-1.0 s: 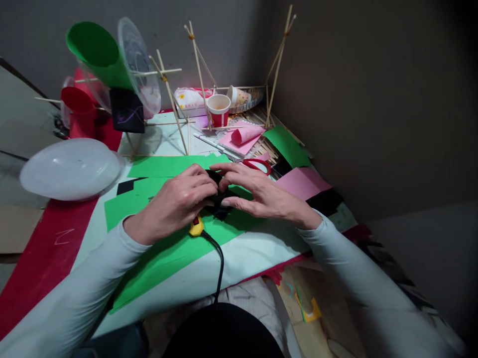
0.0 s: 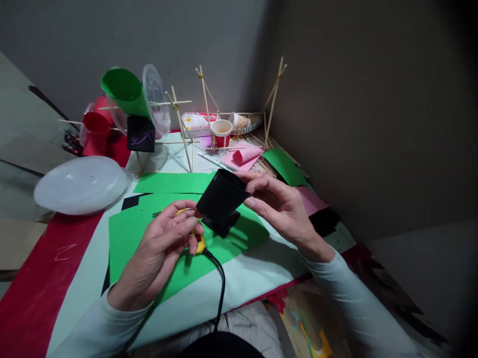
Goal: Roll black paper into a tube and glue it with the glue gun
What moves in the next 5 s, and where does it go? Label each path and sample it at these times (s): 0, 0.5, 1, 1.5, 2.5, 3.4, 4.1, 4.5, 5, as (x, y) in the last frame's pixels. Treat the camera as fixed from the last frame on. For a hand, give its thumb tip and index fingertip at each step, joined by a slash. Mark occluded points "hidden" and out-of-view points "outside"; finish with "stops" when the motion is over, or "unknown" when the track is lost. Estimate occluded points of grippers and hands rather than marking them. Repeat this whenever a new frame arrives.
black paper tube: (221, 196) (200, 211) (198, 218) (201, 216) (218, 230) (220, 216) (219, 238) (221, 223) (231, 199)
left hand: (204, 218)/(198, 207) (184, 225)/(177, 232) (191, 222)/(187, 224) (196, 218)/(193, 205) (178, 228)/(182, 212) (201, 219)/(216, 203) (204, 220)/(212, 202) (197, 213)/(205, 204) (208, 210)/(207, 205)
right hand: (244, 202)/(248, 201) (225, 222)/(228, 223) (221, 230)/(221, 229) (224, 225)/(224, 230) (232, 234)/(240, 230) (234, 227)/(227, 195) (235, 250)/(206, 250) (232, 235)/(215, 224) (234, 206)/(240, 202)

